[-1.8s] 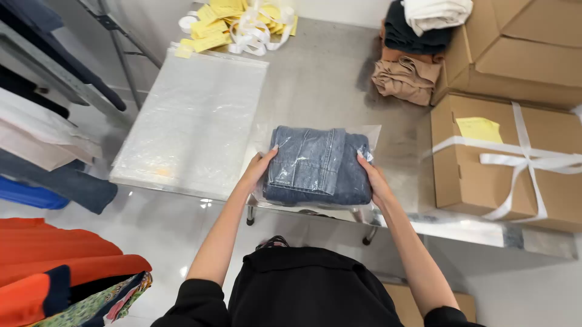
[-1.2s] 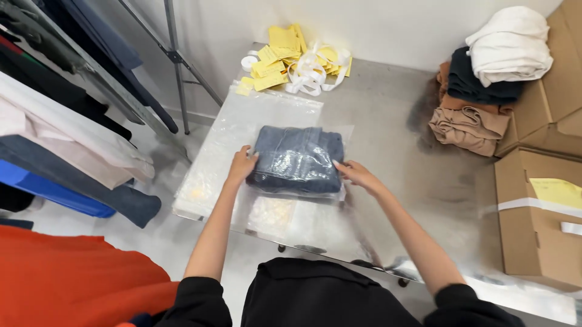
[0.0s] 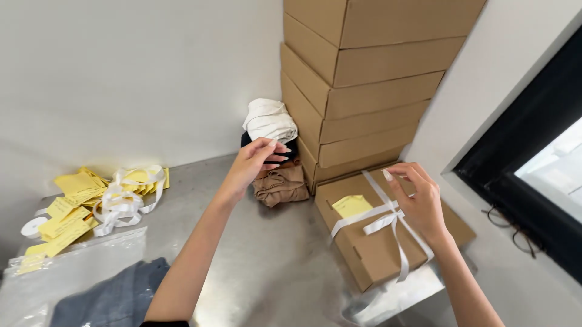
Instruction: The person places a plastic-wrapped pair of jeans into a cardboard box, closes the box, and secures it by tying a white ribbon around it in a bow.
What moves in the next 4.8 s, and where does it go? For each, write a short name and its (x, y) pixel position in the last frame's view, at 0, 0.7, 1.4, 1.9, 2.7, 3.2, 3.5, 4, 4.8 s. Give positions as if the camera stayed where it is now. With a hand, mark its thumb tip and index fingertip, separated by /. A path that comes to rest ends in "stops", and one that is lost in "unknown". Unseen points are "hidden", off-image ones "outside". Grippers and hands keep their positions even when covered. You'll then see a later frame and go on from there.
brown cardboard box with hinged lid: (382, 18) (382, 18) (389, 5) (364, 7) (191, 173) (236, 243) (265, 248) (273, 248) (272, 242)
left hand: (274, 143)/(283, 147) (352, 46)/(331, 18) (341, 55)/outside (313, 75)/(298, 26) (116, 302)/(87, 265) outside outside outside (161, 244)/(192, 248)
right hand: (388, 177)/(387, 174) (409, 65)/(411, 61) (405, 58)/(405, 51) (452, 33)/(413, 49) (261, 159)/(261, 190) (291, 274)/(292, 279) (324, 285)/(321, 291) (333, 295)/(331, 303) (344, 200)/(336, 200)

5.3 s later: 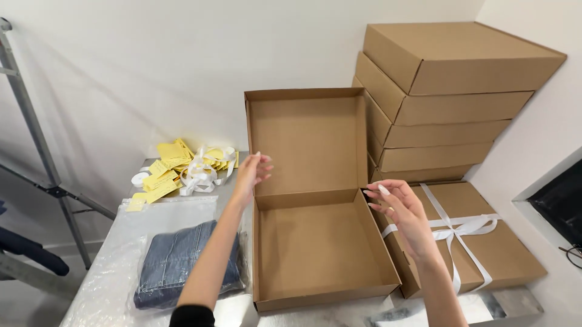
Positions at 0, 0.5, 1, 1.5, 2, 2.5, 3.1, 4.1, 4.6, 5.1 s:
plastic-wrapped blue jeans: (182, 264) (182, 264) (182, 264) (184, 263) (177, 255) (166, 248) (300, 238) (318, 234) (309, 233) (308, 230)
left hand: (259, 154)/(267, 159) (213, 259)/(222, 268) (170, 321)/(179, 322) (176, 278)/(180, 307) (166, 260)/(178, 280) (147, 259)/(152, 269) (285, 243)/(275, 253) (295, 247)/(281, 254) (310, 240)/(295, 227) (310, 240)/(299, 227)
right hand: (385, 193)/(379, 184) (360, 245)/(359, 271) (287, 281)/(292, 303) (256, 277)/(255, 288) (248, 278)/(247, 287) (274, 268)/(272, 276) (345, 235)/(325, 243) (325, 229)/(330, 211) (315, 227)/(321, 210) (324, 222)/(323, 207)

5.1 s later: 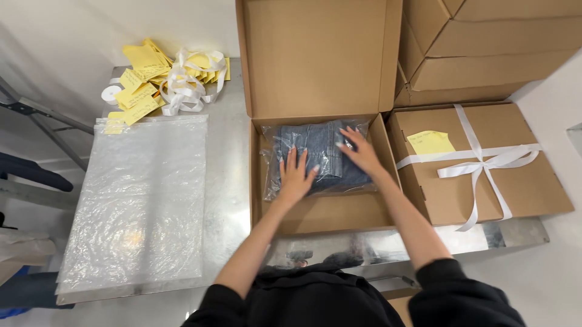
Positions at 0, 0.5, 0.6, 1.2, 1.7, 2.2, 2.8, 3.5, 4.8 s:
brown cardboard box with hinged lid: (321, 150) (321, 145) (323, 144) (338, 171) (327, 177) (327, 184) (323, 182) (322, 182) (321, 168)
left hand: (320, 167)/(307, 152) (254, 105)/(252, 115) (257, 109)/(255, 118) (257, 148)/(257, 136) (274, 190)/(264, 171) (276, 222)/(263, 203) (283, 221)/(262, 224) (278, 223)/(257, 223) (275, 224)/(259, 223)
right hand: (337, 148)/(337, 130) (365, 149)/(361, 145) (373, 151)/(370, 147) (426, 121)/(406, 117) (381, 179)/(380, 159) (408, 210)/(411, 185) (394, 214)/(402, 201) (398, 215)/(405, 203) (389, 228)/(379, 196)

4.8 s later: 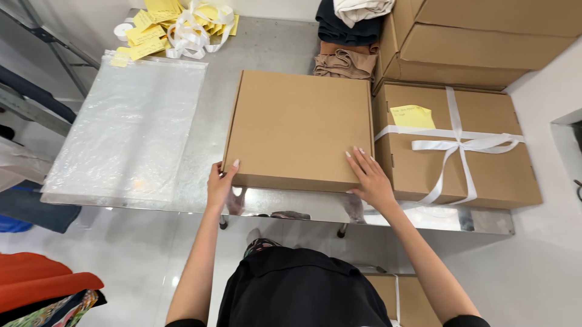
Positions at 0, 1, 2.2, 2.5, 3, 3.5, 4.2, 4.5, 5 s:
long white ribbon: (188, 35) (188, 35) (186, 38) (216, 59) (298, 117) (280, 121) (301, 147) (301, 146) (307, 148)
left hand: (239, 160)/(228, 162) (150, 87)/(155, 91) (213, 52)/(212, 58) (221, 96)/(220, 101) (205, 95)/(211, 97) (281, 143)/(289, 112) (242, 122)/(240, 127) (224, 133)/(230, 131) (298, 142)/(300, 135)
right hand: (353, 192)/(346, 157) (233, 78)/(232, 75) (218, 38)/(210, 61) (245, 44)/(241, 43) (360, 95)/(377, 87) (286, 140)/(292, 159) (376, 150)/(394, 149) (324, 146)/(331, 124) (314, 153)/(315, 147)

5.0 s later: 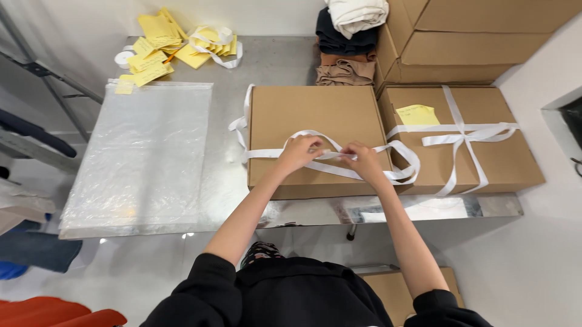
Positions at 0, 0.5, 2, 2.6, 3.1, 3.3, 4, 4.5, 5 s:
long white ribbon: (331, 156) (325, 162) outside outside outside outside outside outside outside
left hand: (324, 151)/(324, 145) (284, 160)/(280, 163) (272, 325)/outside outside outside outside outside outside (262, 301)/(259, 307)
right hand: (339, 161)/(340, 154) (370, 166)/(372, 162) (354, 297)/(354, 299) outside outside outside outside outside (403, 312)/(404, 309)

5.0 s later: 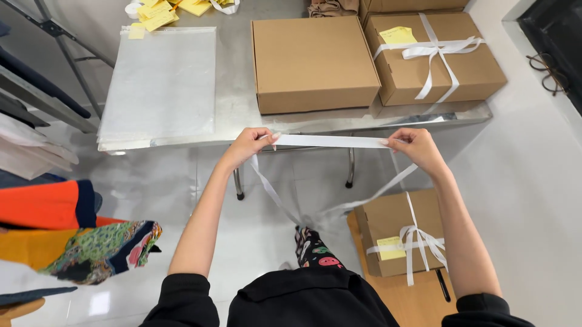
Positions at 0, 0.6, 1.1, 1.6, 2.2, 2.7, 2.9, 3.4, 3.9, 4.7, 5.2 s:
brown cardboard box with hinged lid: (314, 64) (314, 64) (314, 64) (298, 64) (300, 72) (300, 30) (296, 2) outside outside outside outside
long white ribbon: (329, 141) (313, 57) (307, 58) (298, 61) (298, 67) (236, 77) (234, 61) (252, 39) (293, 29) (300, 30) (299, 17)
left hand: (278, 137)/(276, 146) (252, 53)/(248, 57) (249, 56)/(247, 63) (241, 62)/(242, 66) (240, 74)/(240, 78) (227, 31)/(232, 35) (227, 26)/(230, 26) (240, 18)/(241, 17) (291, 24)/(290, 24) (302, 25)/(305, 29) (303, 13)/(301, 22)
right hand: (385, 143)/(386, 143) (376, 59)/(377, 56) (366, 57)/(366, 58) (358, 60)/(358, 63) (355, 64)/(351, 68) (353, 40)/(348, 41) (354, 29)/(350, 31) (331, 20)/(327, 23) (300, 14)/(300, 20) (303, 19)/(303, 26) (303, 4)/(304, 18)

